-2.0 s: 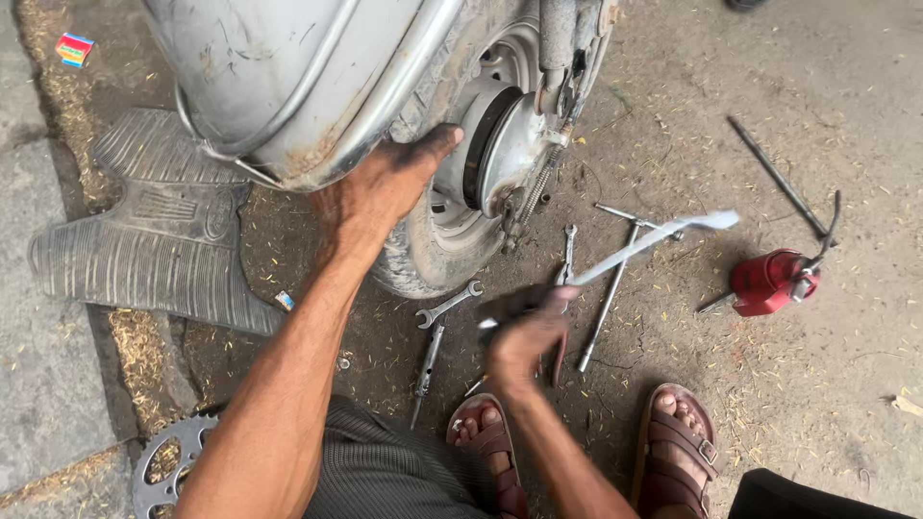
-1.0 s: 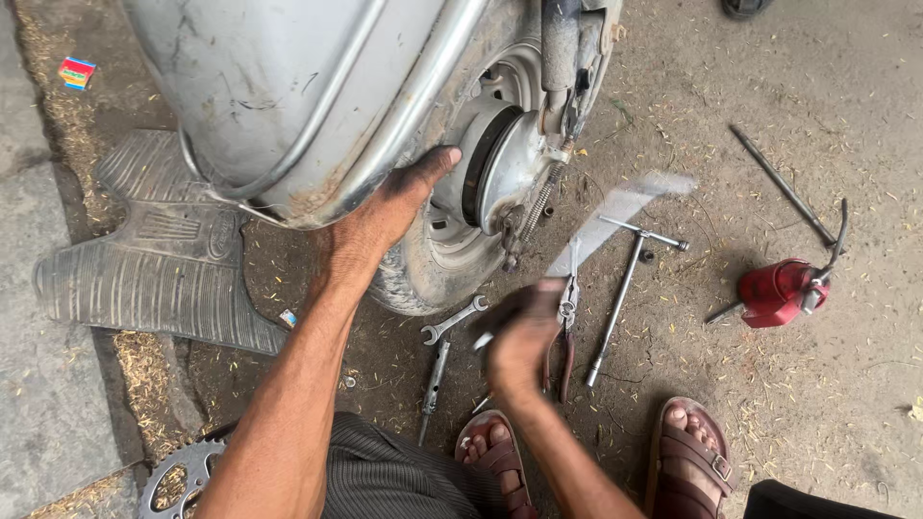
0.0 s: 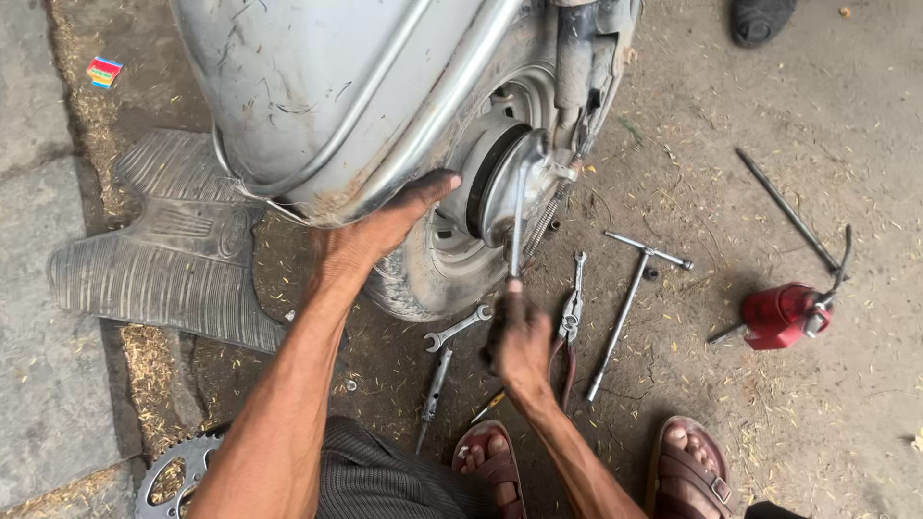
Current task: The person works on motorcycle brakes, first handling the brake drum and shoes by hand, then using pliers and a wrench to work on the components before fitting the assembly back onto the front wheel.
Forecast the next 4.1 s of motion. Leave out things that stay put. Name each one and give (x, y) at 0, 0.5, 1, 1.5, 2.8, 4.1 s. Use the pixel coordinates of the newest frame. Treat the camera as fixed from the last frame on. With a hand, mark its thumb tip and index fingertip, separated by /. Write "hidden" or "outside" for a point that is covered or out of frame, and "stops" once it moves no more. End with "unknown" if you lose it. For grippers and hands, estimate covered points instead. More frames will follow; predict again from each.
silver ring spanner: (516, 245) (610, 262) stops
scooter front wheel: (469, 180) (475, 179) (447, 190) (439, 219) (441, 190) (459, 192)
round silver brake plate with shoes: (516, 185) (528, 188) (594, 163) (601, 164) (518, 200) (560, 183)
left hand: (448, 176)/(400, 159) (470, 193)/(435, 140) (555, 155)/(494, 131) (530, 150)/(506, 145) (489, 117)/(407, 75) (513, 116)/(412, 31)
right hand: (511, 309)/(504, 312) (591, 166)/(568, 175) (565, 188)/(547, 195) (550, 204)/(549, 205) (531, 192)/(535, 202) (615, 152)/(630, 168)

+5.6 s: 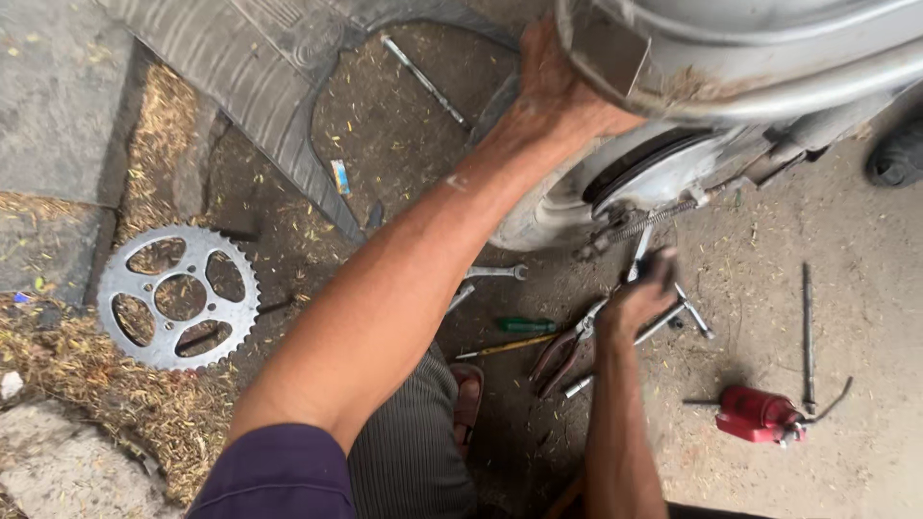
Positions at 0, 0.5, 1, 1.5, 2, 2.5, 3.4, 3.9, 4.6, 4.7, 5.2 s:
long T-handle socket wrench: hidden hidden hidden hidden hidden (703, 386) outside (554, 395) (587, 432) (521, 378) (569, 441)
scooter front wheel: (591, 173) (595, 177) (598, 186) (602, 195) (606, 204) (606, 204) (529, 237) (654, 209) (670, 186) (668, 193) (633, 191)
small grey block: hidden hidden hidden hidden (238, 447) (196, 356) hidden hidden hidden hidden hidden
left hand: (737, 132)/(712, 60) (707, 132)/(676, 58) (559, 205)/(524, 137) outside (280, 475)/(205, 464) (259, 362)/(197, 312) (617, 223)/(638, 94) (655, 227)/(646, 94) (666, 176)/(571, 37) (678, 182)/(581, 45) (669, 173)/(647, 95)
right hand: (672, 248)/(659, 245) (453, 328)/(453, 320) (463, 303)/(465, 296) (474, 304)/(478, 295) (660, 352)/(657, 338) (709, 403)/(709, 404) outside (543, 408)/(493, 410) (556, 424)/(517, 432) (525, 392)/(489, 411) (577, 423)/(562, 425)

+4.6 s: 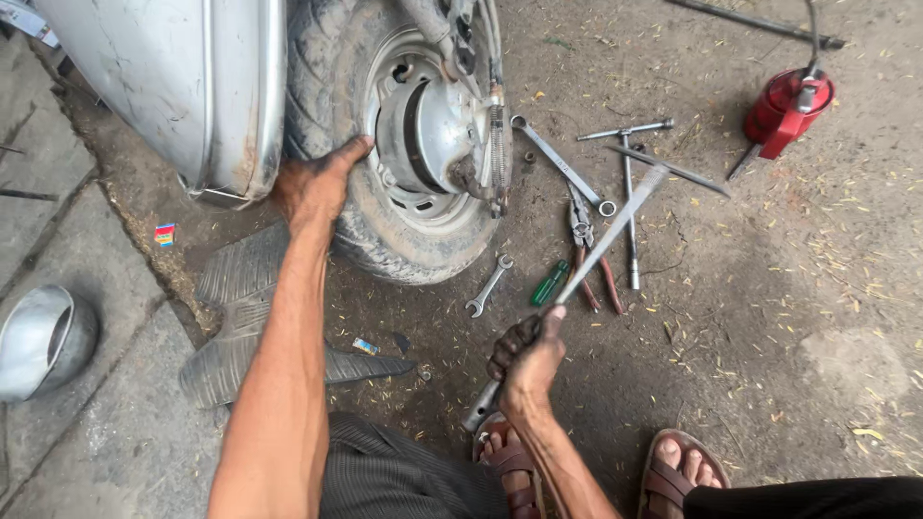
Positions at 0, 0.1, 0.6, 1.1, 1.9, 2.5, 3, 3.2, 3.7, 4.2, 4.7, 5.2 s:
long T-handle socket wrench: (565, 296) (487, 315) (623, 313) (639, 310) stops
scooter front wheel: (404, 137) (405, 141) (396, 162) (398, 240) (403, 220) (423, 241) (392, 173) (386, 178) (394, 156) (391, 167) (407, 158) (394, 145)
round silver brake plate with shoes: (444, 134) (444, 134) (444, 134) (454, 192) (448, 135) (454, 140) (437, 161) (437, 162) (437, 162) (437, 162) (452, 153) (434, 146)
left hand: (369, 142)/(279, 157) (373, 138)/(285, 154) (364, 141)/(348, 125) (380, 176)/(322, 145) (361, 198)/(357, 170) (334, 207)/(334, 202) (327, 185)/(325, 196) (329, 186)/(323, 208) (346, 184)/(330, 186) (345, 189)/(353, 203) (361, 177)/(365, 184) (340, 181)/(348, 184)
right hand: (541, 315)/(517, 348) (504, 320)/(488, 356) (579, 300)/(594, 314) (461, 193)/(511, 144) (458, 179)/(476, 186) (449, 181)/(471, 186) (477, 175)/(517, 144) (597, 85)/(616, 73) (575, 111)/(598, 83) (532, 65)/(562, 44) (486, 125)/(529, 103) (463, 134)/(495, 95)

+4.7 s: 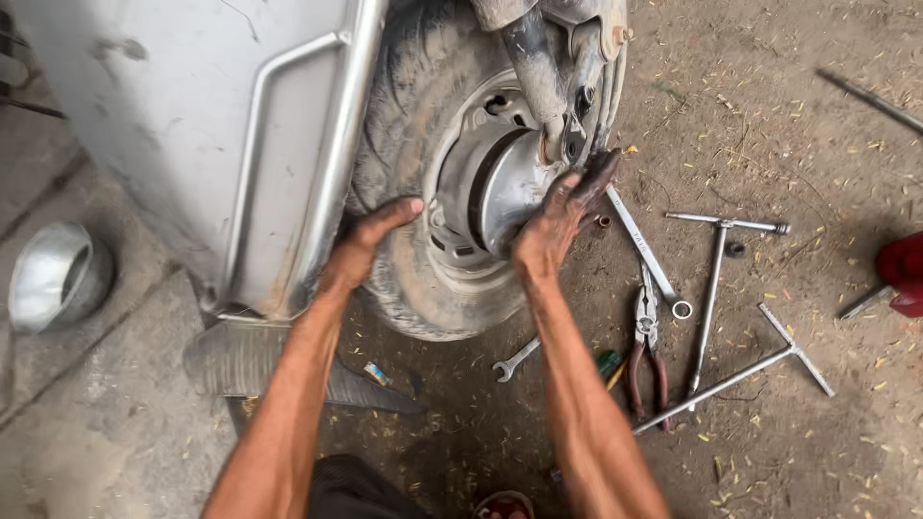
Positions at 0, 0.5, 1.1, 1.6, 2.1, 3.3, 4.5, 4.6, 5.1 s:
shorter T-handle socket wrench: (708, 307) (708, 307) (696, 306) (664, 361) (555, 422) (507, 341) (637, 252) (628, 264) (597, 297)
scooter front wheel: (469, 187) (458, 174) (436, 179) (427, 207) (425, 214) (428, 216) (443, 175) (452, 176) (440, 180)
round silver brake plate with shoes: (519, 192) (504, 188) (500, 178) stops
left hand: (415, 210)/(416, 204) (391, 213)/(398, 205) (388, 202)/(393, 176) (395, 213)/(360, 150) (399, 225)/(357, 172) (406, 218)/(350, 173) (415, 212)/(339, 190) (418, 214)/(333, 178) (405, 213)/(354, 184)
right hand: (570, 180)/(625, 159) (545, 199)/(591, 153) (690, 299)/(711, 309) (657, 340)/(663, 319) (573, 406)/(529, 391) (486, 362)/(484, 344) (611, 247)/(573, 264) (598, 254)/(561, 272) (571, 285)/(536, 309)

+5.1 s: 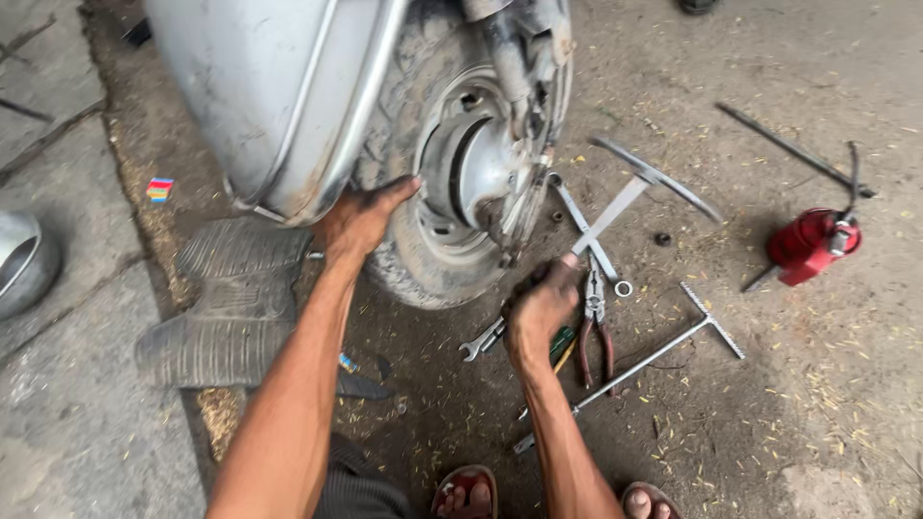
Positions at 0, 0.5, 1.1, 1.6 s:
shorter T-handle socket wrench: (578, 251) (504, 287) (561, 226) (532, 296)
right hand: (554, 256)/(524, 282) (485, 319)/(478, 325) (553, 240)/(525, 266) (494, 329)/(479, 336)

